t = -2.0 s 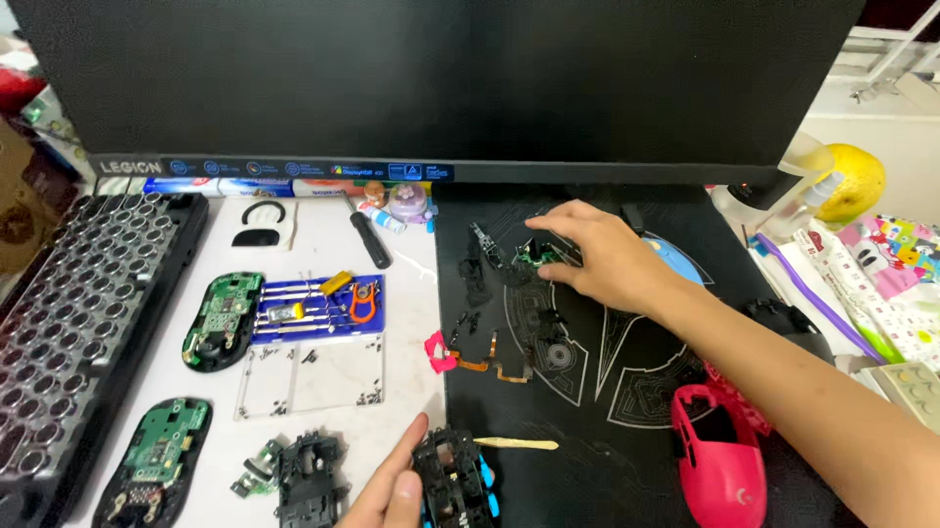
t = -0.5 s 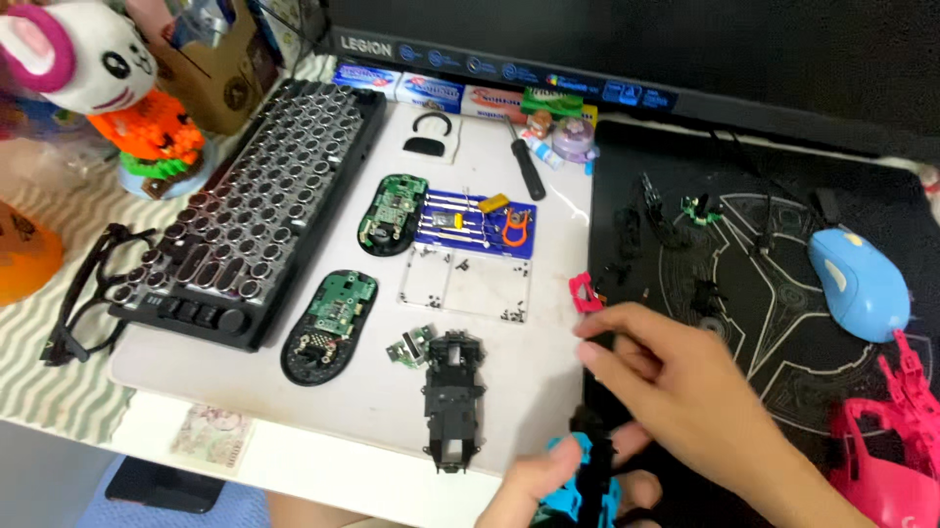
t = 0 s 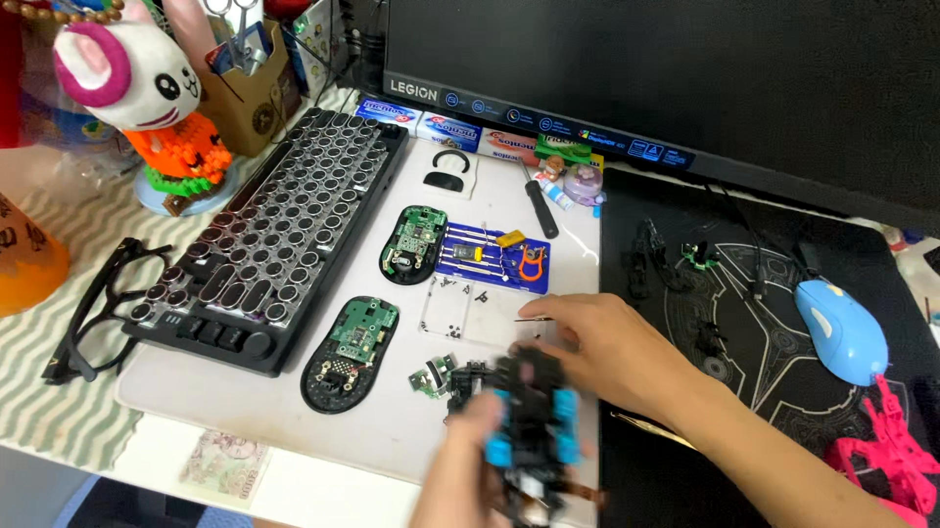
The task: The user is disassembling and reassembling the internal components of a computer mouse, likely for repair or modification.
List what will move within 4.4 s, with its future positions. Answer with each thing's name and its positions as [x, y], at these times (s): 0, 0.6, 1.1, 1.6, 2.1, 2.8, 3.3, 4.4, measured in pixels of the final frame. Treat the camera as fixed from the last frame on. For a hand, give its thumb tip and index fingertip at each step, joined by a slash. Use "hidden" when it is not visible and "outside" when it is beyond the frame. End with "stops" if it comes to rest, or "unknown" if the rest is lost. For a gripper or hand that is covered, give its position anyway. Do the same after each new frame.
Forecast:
black mouse inner frame with blue side buttons: [532, 428] [349, 330] [389, 320] [355, 301] [323, 279] [227, 278] [531, 352] [533, 346]
clear plastic tray of screws: [482, 314] [516, 334] stops
thin silver screwdriver: hidden hidden hidden hidden [530, 402] [530, 402] [655, 303] [611, 361]
blue side button piece: [566, 425] [381, 313] [421, 305] [386, 276] [355, 255] [268, 255] [560, 345] [559, 339]
left hand: [490, 385]/[550, 361] [301, 283]/[377, 260] [342, 292]/[400, 270] [306, 276]/[357, 252] [273, 251]/[325, 228] [157, 273]/[239, 224] [505, 324]/[541, 322] [508, 330]/[539, 310]
right hand: [530, 343]/[521, 316] [572, 361]/[572, 344] [588, 326]/[585, 328] [529, 319]/[517, 319] [530, 489]/[526, 391] [504, 430]/[494, 371] [657, 320]/[649, 312] [613, 365]/[606, 359]

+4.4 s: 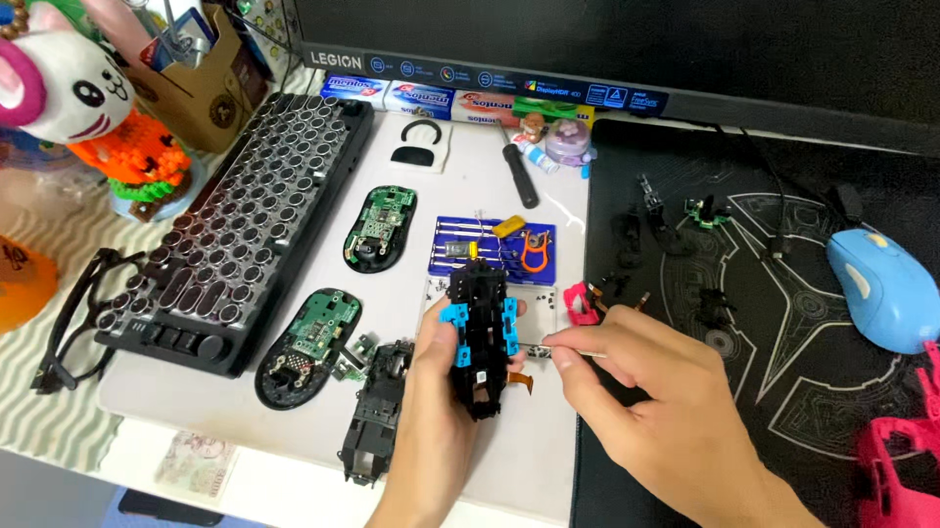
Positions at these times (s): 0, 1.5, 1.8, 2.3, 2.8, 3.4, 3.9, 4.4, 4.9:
black mouse inner frame with blue side buttons: [480, 337] [505, 330] [513, 327] [510, 330] [517, 334] [527, 337] [494, 334] stops
thin silver screwdriver: [570, 349] [588, 355] [598, 353] [596, 360] [591, 361] [563, 361] [557, 348] [537, 351] [537, 342]
blue side button piece: [510, 327] [525, 326] [535, 323] [534, 324] [538, 329] [544, 335] [517, 326] stops
left hand: [445, 323]/[492, 295] [495, 335]/[507, 273] [482, 323]/[504, 273] [478, 324]/[511, 285] [485, 331]/[518, 289] [498, 339]/[525, 297] [464, 333]/[482, 284] [458, 333]/[471, 297] [449, 326]/[478, 286]
right hand: [562, 357]/[553, 350] [569, 363]/[557, 362] [571, 358]/[561, 361] [570, 363]/[562, 364] [574, 371]/[565, 365] [572, 376]/[570, 384] [549, 353]/[559, 378] [556, 366]/[581, 392] [543, 347]/[561, 360]

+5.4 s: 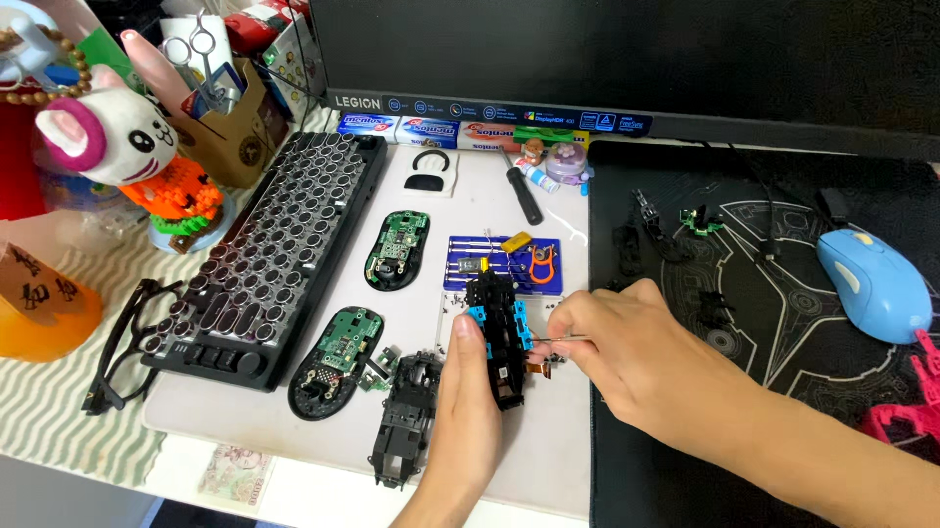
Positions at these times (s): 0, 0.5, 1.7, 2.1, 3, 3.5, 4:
black mouse inner frame with blue side buttons: [499, 336] [490, 333] [503, 408] [486, 408] [491, 407] stops
thin silver screwdriver: [561, 339] [567, 329] [553, 286] [570, 285] [540, 367] [528, 387] [532, 378]
blue side button piece: [523, 326] [516, 322] [529, 396] [514, 393] stops
left hand: [460, 321]/[493, 303] [445, 315]/[519, 315] [455, 380]/[530, 376] [442, 382]/[520, 374] [450, 384]/[516, 372] [459, 392]/[517, 370] [456, 394]/[512, 365]
right hand: [567, 341]/[563, 341] [546, 347]/[539, 333] [547, 293]/[554, 295] [556, 294]/[554, 298] [545, 380]/[543, 385] [553, 400]/[562, 410] [538, 384]/[572, 398]

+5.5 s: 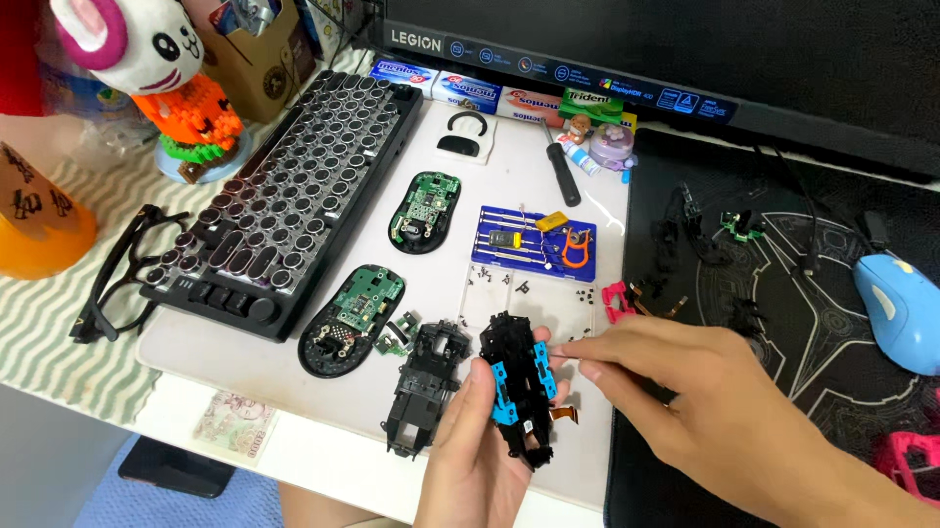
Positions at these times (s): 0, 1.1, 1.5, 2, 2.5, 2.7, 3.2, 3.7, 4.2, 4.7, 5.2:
black mouse inner frame with blue side buttons: [519, 387] [525, 390] [529, 391] [522, 387] [490, 398] [496, 398] [503, 397] [509, 393] [519, 401] [542, 406] [553, 410]
thin silver screwdriver: [573, 358] [571, 350] [571, 355] [601, 343] [647, 307] [663, 333] [642, 348] [619, 365] [593, 384] [610, 389] [628, 393]
blue side button piece: [545, 371] [549, 372] [552, 373] [548, 370] [518, 378] [525, 380] [532, 379] [538, 375] [552, 393] [577, 402] [585, 409]
left hand: [481, 362]/[531, 335] [489, 365]/[541, 338] [493, 367]/[543, 339] [482, 356]/[540, 338] [443, 368]/[526, 351] [445, 371]/[534, 359] [452, 368]/[525, 346] [458, 356]/[542, 340] [469, 356]/[559, 349] [488, 347]/[568, 341] [502, 345]/[570, 335]
right hand: [588, 368]/[555, 352] [590, 370]/[566, 367] [583, 364]/[599, 374] [590, 357]/[584, 355] [619, 320]/[610, 325] [626, 352]/[622, 351] [603, 325]/[609, 331] [557, 373]/[542, 334] [562, 433]/[554, 355] [583, 437]/[580, 360] [595, 438]/[596, 362]

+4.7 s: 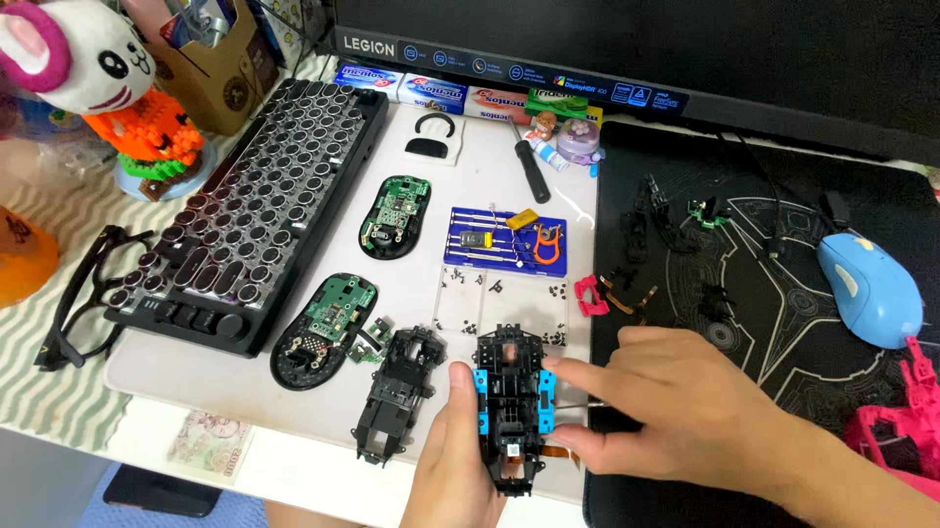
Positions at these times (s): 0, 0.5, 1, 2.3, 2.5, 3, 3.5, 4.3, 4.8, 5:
black mouse inner frame with blue side buttons: [513, 406] [522, 410] [525, 408] [508, 394] [500, 394] [496, 384] [495, 384] [506, 384] stops
thin silver screwdriver: [579, 385] [596, 388] [613, 391] [744, 313] [719, 330] [777, 303] [826, 280] [793, 214] hidden hidden
blue side button piece: [546, 400] [554, 406] [560, 407] [697, 323] [669, 342] [790, 313] [777, 285] [747, 223] stops
left hand: [455, 352]/[538, 340] [467, 349]/[538, 334] [468, 375]/[527, 352] [476, 362]/[522, 351] [456, 361]/[521, 357] [462, 353]/[517, 352] [458, 354]/[504, 347] [468, 352]/[513, 347] stops
right hand: [555, 434]/[549, 359] [567, 434]/[564, 359] [573, 423]/[575, 381] [697, 321]/[734, 357] [678, 338]/[684, 362] [797, 304]/[815, 338] [789, 293]/[804, 301] [752, 222]/[760, 235] [660, 232]/[687, 225] [645, 223]/[692, 238]

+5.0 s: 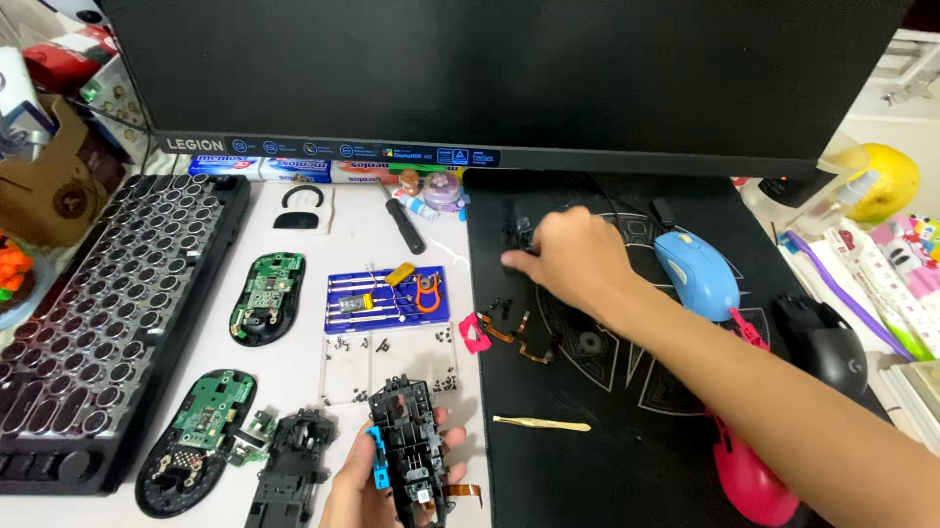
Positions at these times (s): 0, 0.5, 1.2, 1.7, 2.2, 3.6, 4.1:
thin silver screwdriver: hidden hidden [556, 270] [545, 273] [532, 276] [429, 456] [427, 464]
left hand: [364, 423]/[406, 400] [365, 429]/[407, 402] [362, 421]/[406, 398] [365, 420]/[415, 401] [359, 431]/[414, 388] [400, 487]/[367, 418] [414, 481]/[387, 420]
right hand: [503, 261]/[546, 266] [553, 279]/[559, 273] [533, 287]/[529, 285] [501, 312]/[484, 309] [536, 286]/[510, 277] [436, 452]/[470, 499] [444, 483]/[465, 475]

